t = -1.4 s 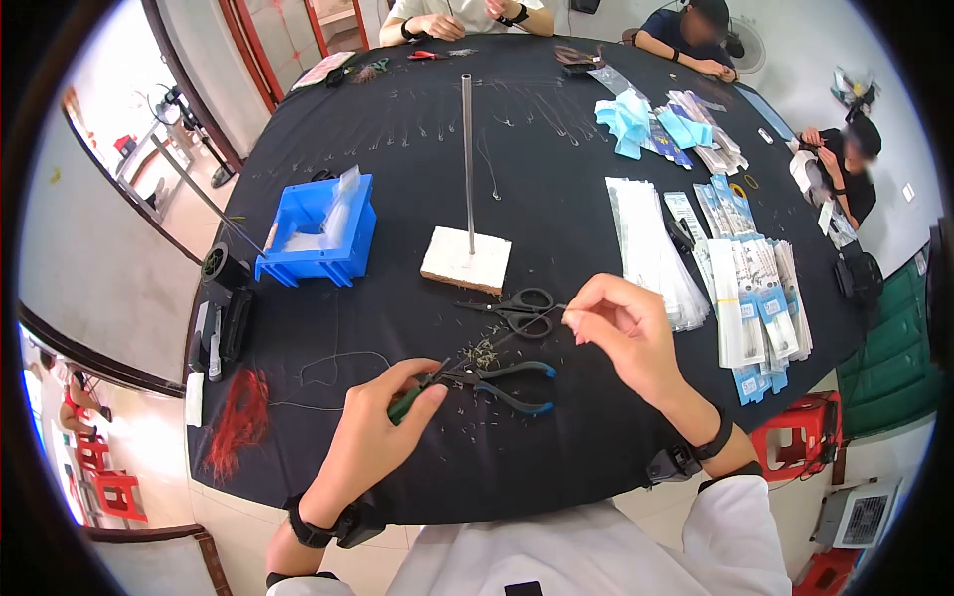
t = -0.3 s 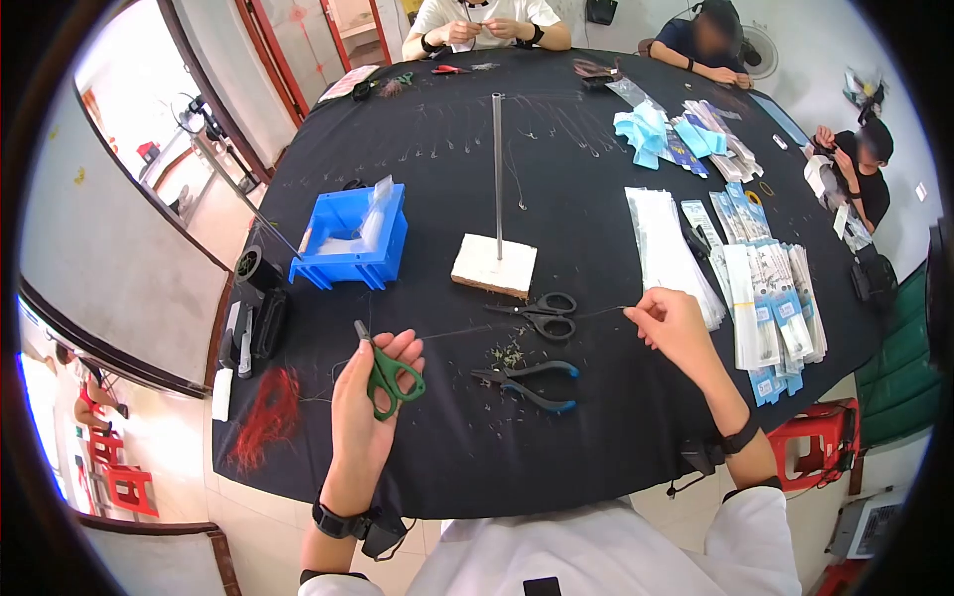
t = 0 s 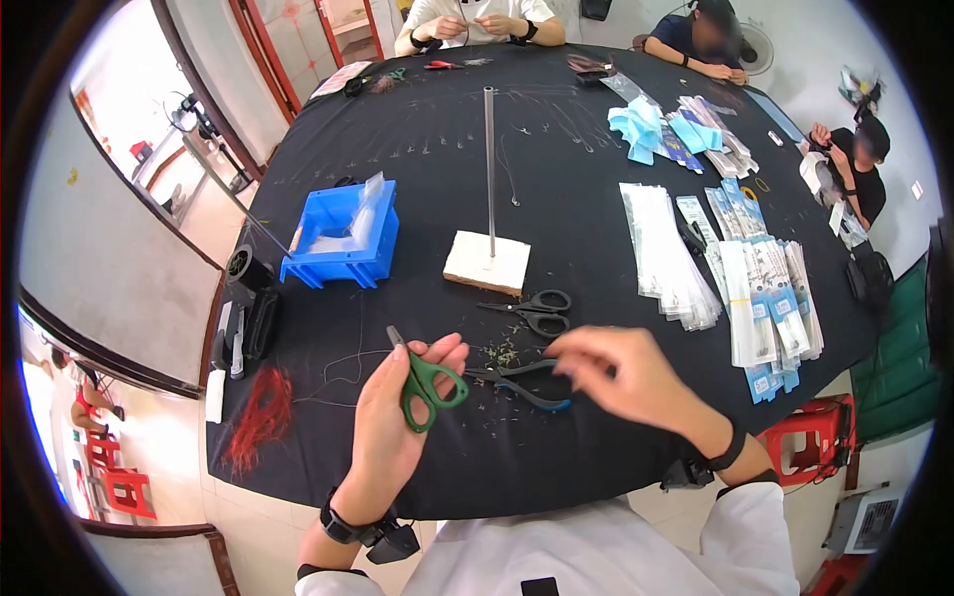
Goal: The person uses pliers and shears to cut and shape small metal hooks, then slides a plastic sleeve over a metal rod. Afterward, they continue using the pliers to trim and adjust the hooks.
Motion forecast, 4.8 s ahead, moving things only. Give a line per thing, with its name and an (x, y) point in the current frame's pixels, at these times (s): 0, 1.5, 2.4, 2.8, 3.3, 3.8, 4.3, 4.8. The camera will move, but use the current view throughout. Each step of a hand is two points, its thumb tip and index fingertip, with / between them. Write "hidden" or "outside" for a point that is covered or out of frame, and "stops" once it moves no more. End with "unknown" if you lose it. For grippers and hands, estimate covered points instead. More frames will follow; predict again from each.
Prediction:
green-handled shears: (423, 378) (455, 374) (471, 425) (500, 461) (490, 426) (494, 463) (473, 412) (478, 432)
wire leader with metal hook: (504, 358) (470, 435) (528, 383) (532, 413) (515, 408) (529, 422) (507, 380) (511, 393)
left hand: (397, 347)/(425, 350) (430, 343)/(464, 349) (470, 408)/(497, 418) (515, 447)/(525, 467) (504, 403)/(504, 424) (510, 453)/(510, 469) (469, 382)/(489, 389) (491, 400)/(499, 404)
right hand: (568, 367)/(558, 350) (492, 442)/(487, 459) (564, 379)/(565, 381) (547, 386)/(549, 386) (528, 408)/(541, 404) (536, 391)/(542, 391) (534, 389)/(543, 382) (536, 398)/(532, 379)

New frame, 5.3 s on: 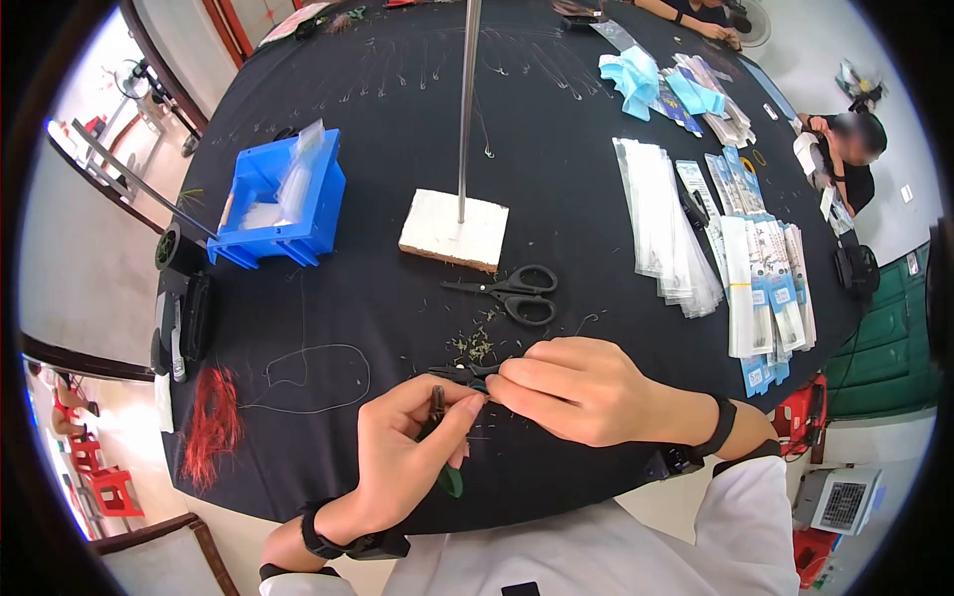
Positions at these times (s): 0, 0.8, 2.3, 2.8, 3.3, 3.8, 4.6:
green-handled shears: (443, 444) (409, 403) (443, 409) (423, 404) (458, 401) (459, 395) (441, 399)
black and blue pliers: (475, 375) (475, 375) (503, 300) (497, 303) (492, 305) stops
wire leader with metal hook: (487, 393) (442, 347) (486, 362) (477, 357) stops
left hand: (470, 400)/(479, 403) (420, 350)/(434, 357) (472, 373)/(472, 360) (462, 379)/(461, 364) (466, 371)/(470, 366) (462, 362)/(464, 346) (464, 373)/(466, 358)
right hand: (520, 403)/(505, 383) (522, 353)/(537, 345) (492, 359)/(488, 347) (495, 350)/(492, 338) (485, 362)/(482, 350) (487, 358)/(480, 348) (489, 357)/(491, 343)

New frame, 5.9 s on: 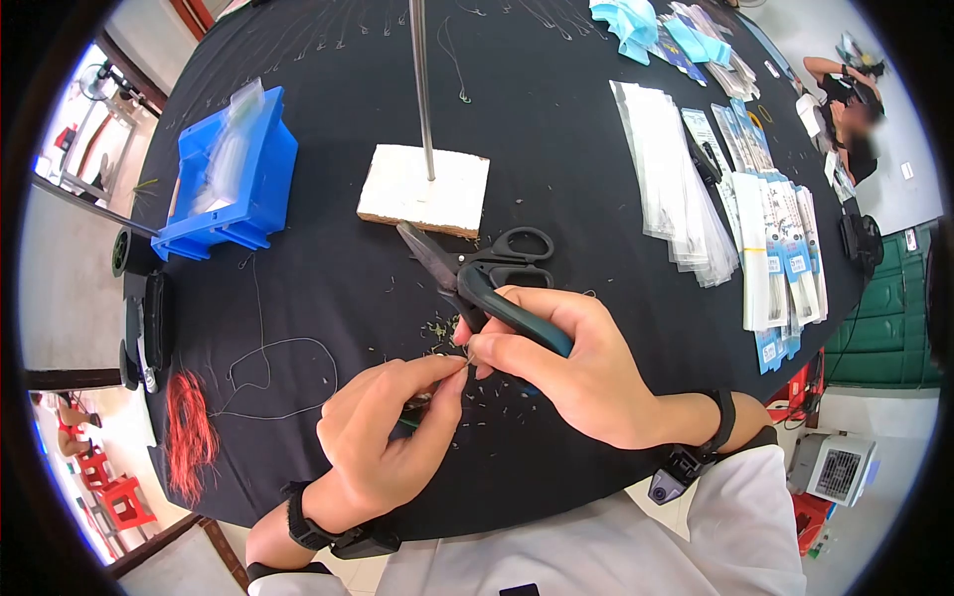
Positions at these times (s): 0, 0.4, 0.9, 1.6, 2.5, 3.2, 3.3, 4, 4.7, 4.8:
green-handled shears: (408, 419) (383, 416) (376, 421) (382, 423) (413, 432) (374, 412) (375, 412) (372, 412) (382, 419) (382, 418)
black and blue pliers: (479, 291) (482, 292) (473, 316) (477, 346) (468, 340) (470, 329) (478, 324) (471, 328) (490, 330) (491, 330)
wire leader with metal hook: (470, 359) (403, 320) (384, 312) (398, 316) (451, 353) (394, 314) (398, 311) (391, 317) (407, 320) (407, 322)
left hand: (447, 374)/(449, 359) (387, 339)/(396, 340) (368, 329)/(382, 327) (373, 334)/(388, 335) (430, 360)/(439, 359) (373, 330)/(389, 331) (374, 329)/(390, 330) (372, 328)/(380, 333) (385, 333)/(400, 334) (384, 334)/(399, 335)
right hand: (478, 347)/(463, 345) (487, 339)/(483, 305) (492, 355)/(484, 316) (492, 372)/(493, 350) (481, 367)/(479, 333) (489, 366)/(485, 331) (492, 368)/(487, 333) (488, 368)/(482, 330) (489, 355)/(517, 343) (489, 355)/(517, 343)

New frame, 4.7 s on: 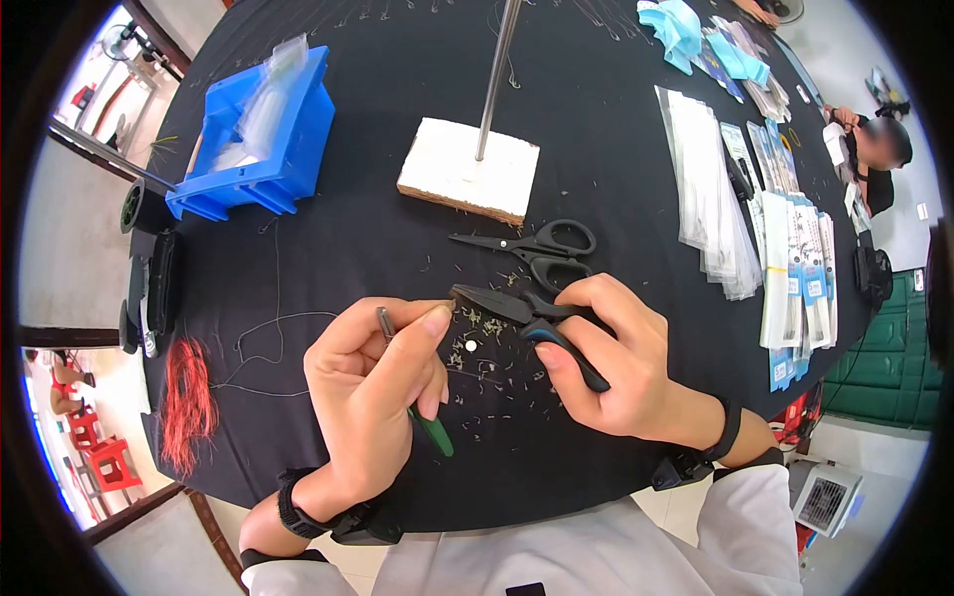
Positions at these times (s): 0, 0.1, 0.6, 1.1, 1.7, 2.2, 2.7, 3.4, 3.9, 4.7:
green-handled shears: (419, 407) (418, 406) (423, 412) (456, 426) (453, 428) (449, 431) (404, 408) (416, 417) (420, 412) (431, 394)
black and blue pliers: (537, 320) (537, 321) (549, 289) (542, 318) (524, 339) (512, 346) (529, 342) (507, 353) (497, 348) (519, 373)
wire leader with metal hook: (453, 302) (453, 304) (466, 307) (515, 349) (508, 361) (499, 365) (443, 295) (444, 315) (442, 311) (459, 314)
left hand: (431, 314)/(446, 317) (429, 315)/(444, 318) (439, 320)/(453, 322) (491, 357)/(501, 354) (491, 357)/(498, 349) (484, 352)/(489, 355) (410, 302)/(420, 308) (425, 326)/(433, 331) (422, 317)/(431, 325) (434, 344)/(434, 326)
right hand: (533, 346)/(563, 337) (533, 346)/(563, 337) (551, 336)/(538, 332) (537, 354)/(546, 327) (538, 352)/(551, 335) (534, 352)/(544, 334) (527, 396)/(521, 360) (506, 412)/(517, 396) (502, 406)/(510, 392) (524, 442)/(524, 416)

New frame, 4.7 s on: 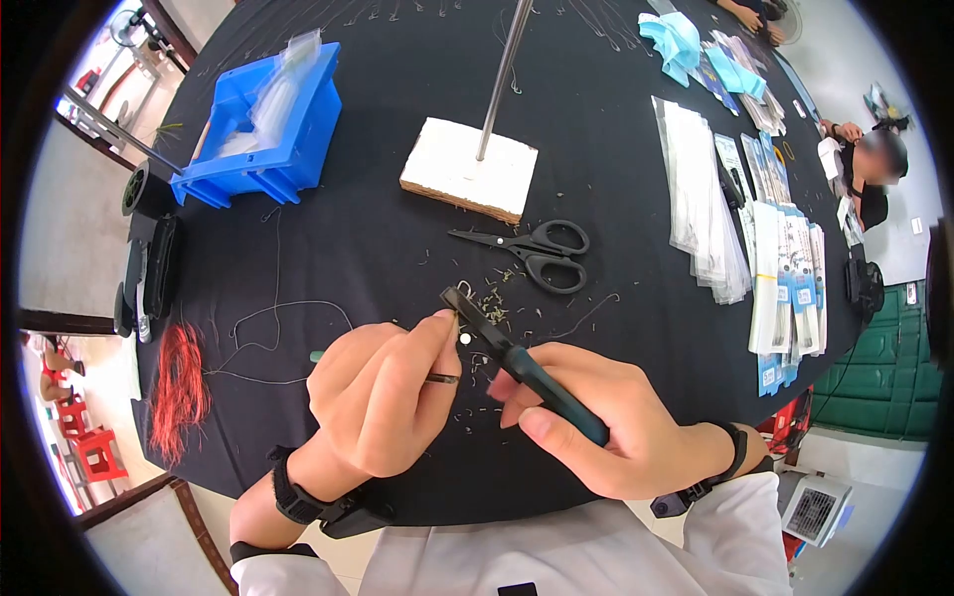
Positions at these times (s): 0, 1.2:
green-handled shears: (429, 377) (396, 376)
black and blue pliers: (514, 359) (523, 327)
wire leader with metal hook: (459, 299) (429, 275)
left hand: (433, 329)/(436, 309) (404, 294)/(408, 293)
right hand: (519, 427)/(518, 403) (530, 387)/(530, 348)

